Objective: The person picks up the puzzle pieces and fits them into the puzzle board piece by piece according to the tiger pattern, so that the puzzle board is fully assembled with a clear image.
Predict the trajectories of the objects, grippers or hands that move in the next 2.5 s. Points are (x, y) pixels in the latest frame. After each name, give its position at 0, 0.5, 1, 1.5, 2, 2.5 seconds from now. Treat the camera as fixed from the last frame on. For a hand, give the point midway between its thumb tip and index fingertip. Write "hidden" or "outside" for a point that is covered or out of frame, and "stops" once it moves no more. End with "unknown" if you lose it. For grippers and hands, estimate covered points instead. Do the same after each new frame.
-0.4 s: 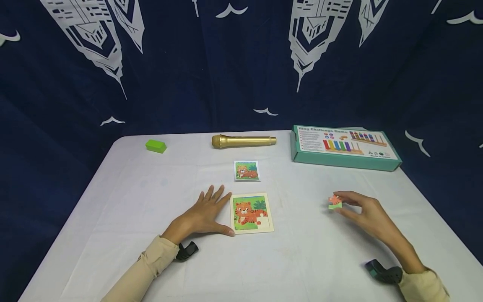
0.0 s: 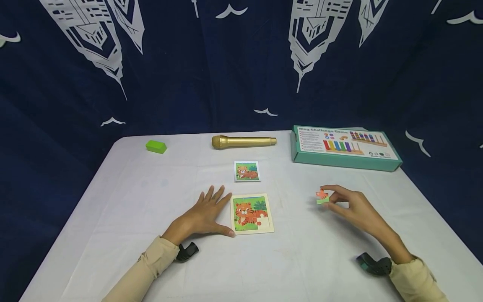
orange and green puzzle piece: (322, 197) (307, 194) (292, 196) (279, 201) (269, 213) hidden
right hand: (328, 198) (312, 194) (299, 197) (286, 202) (276, 213) unknown

